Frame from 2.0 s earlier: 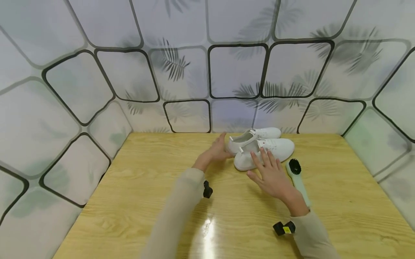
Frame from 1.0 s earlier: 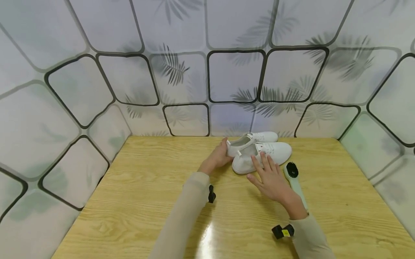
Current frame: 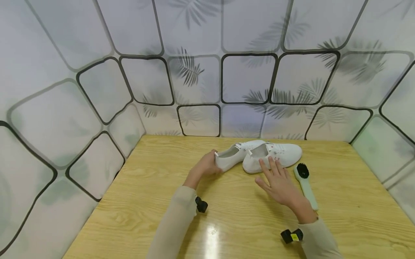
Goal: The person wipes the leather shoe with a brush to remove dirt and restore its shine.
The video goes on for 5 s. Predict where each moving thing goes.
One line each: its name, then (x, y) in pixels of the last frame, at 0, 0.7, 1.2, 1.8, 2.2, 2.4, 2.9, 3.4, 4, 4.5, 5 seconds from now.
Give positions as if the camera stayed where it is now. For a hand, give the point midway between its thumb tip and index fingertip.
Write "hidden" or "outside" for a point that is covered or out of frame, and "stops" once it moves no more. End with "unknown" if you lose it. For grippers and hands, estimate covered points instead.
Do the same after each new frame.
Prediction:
white leather shoe: (237, 153) (230, 158) (226, 161) (218, 164) (213, 166) (211, 167) (207, 173) (211, 177) (214, 179) (215, 183) (219, 185)
left hand: (221, 162) (214, 172) (209, 175) (199, 176) (192, 176) (189, 176) (184, 178) (185, 179) (189, 180) (190, 183) (194, 185)

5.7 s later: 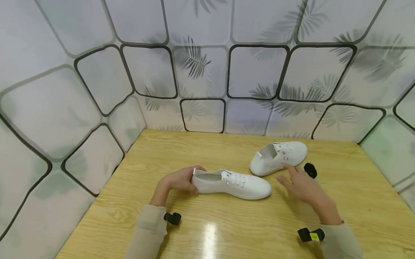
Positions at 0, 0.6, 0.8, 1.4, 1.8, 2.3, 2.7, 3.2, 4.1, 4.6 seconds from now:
white leather shoe: (230, 184) (231, 184) (233, 184) (236, 184) (237, 184) (237, 183) (238, 183) (240, 179) stops
pale green shoe brush: (311, 173) (315, 187) (313, 188) (316, 188) (317, 188) (315, 186) (316, 185) (320, 186) (314, 171) (283, 162)
left hand: (202, 184) (203, 183) (204, 184) (208, 185) (209, 184) (209, 186) (209, 186) (210, 185) (214, 184) (214, 179)
right hand: (279, 171) (305, 175) (307, 177) (312, 189) (312, 189) (310, 185) (310, 185) (314, 186) (307, 168) (277, 162)

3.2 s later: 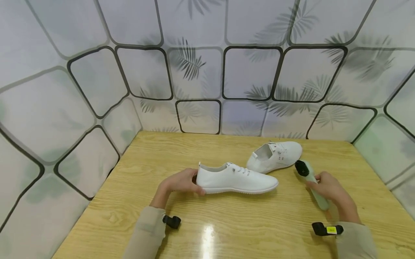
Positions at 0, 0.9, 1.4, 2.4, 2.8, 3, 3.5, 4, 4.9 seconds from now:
white leather shoe: (235, 180) (238, 179) (237, 178) (240, 171) stops
pale green shoe brush: (313, 184) (305, 170) (274, 162) (233, 174) (230, 174) (228, 176) (227, 178) (229, 175) (229, 175)
left hand: (206, 186) (210, 185) (210, 179) (209, 173) (211, 173) (211, 173) (211, 175) stops
right hand: (308, 185) (302, 167) (272, 162) (230, 176) (225, 174) stops

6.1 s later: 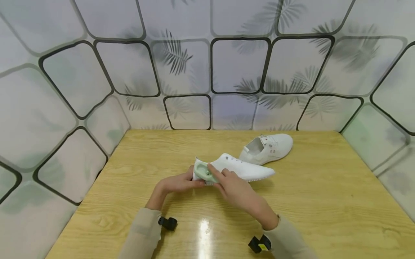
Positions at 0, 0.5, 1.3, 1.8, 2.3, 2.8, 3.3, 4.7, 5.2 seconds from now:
pale green shoe brush: (213, 177) (217, 176) (210, 180) (226, 178) (222, 179) (213, 181) (224, 176) (207, 179) (209, 178)

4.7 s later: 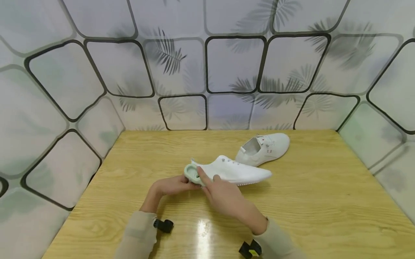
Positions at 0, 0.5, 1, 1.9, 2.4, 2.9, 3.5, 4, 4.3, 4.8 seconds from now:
pale green shoe brush: (203, 181) (205, 180) (204, 181) (211, 174) (212, 174) (217, 172) (216, 174) (218, 173) (215, 177) (214, 176)
right hand: (201, 177) (205, 174) (202, 178) (209, 171) (210, 172) (212, 170) (214, 171) (215, 170) (215, 173) (212, 173)

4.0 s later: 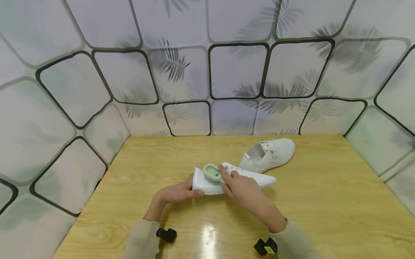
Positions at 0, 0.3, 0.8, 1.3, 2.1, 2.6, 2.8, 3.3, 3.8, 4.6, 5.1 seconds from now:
pale green shoe brush: (222, 179) (219, 183) (218, 183) (220, 180) (225, 184) (228, 178) (225, 181) (230, 178) (227, 183) (231, 182) (231, 184)
right hand: (219, 176) (219, 179) (216, 179) (218, 177) (224, 180) (225, 176) (222, 179) (227, 176) (225, 178) (231, 178) (229, 179)

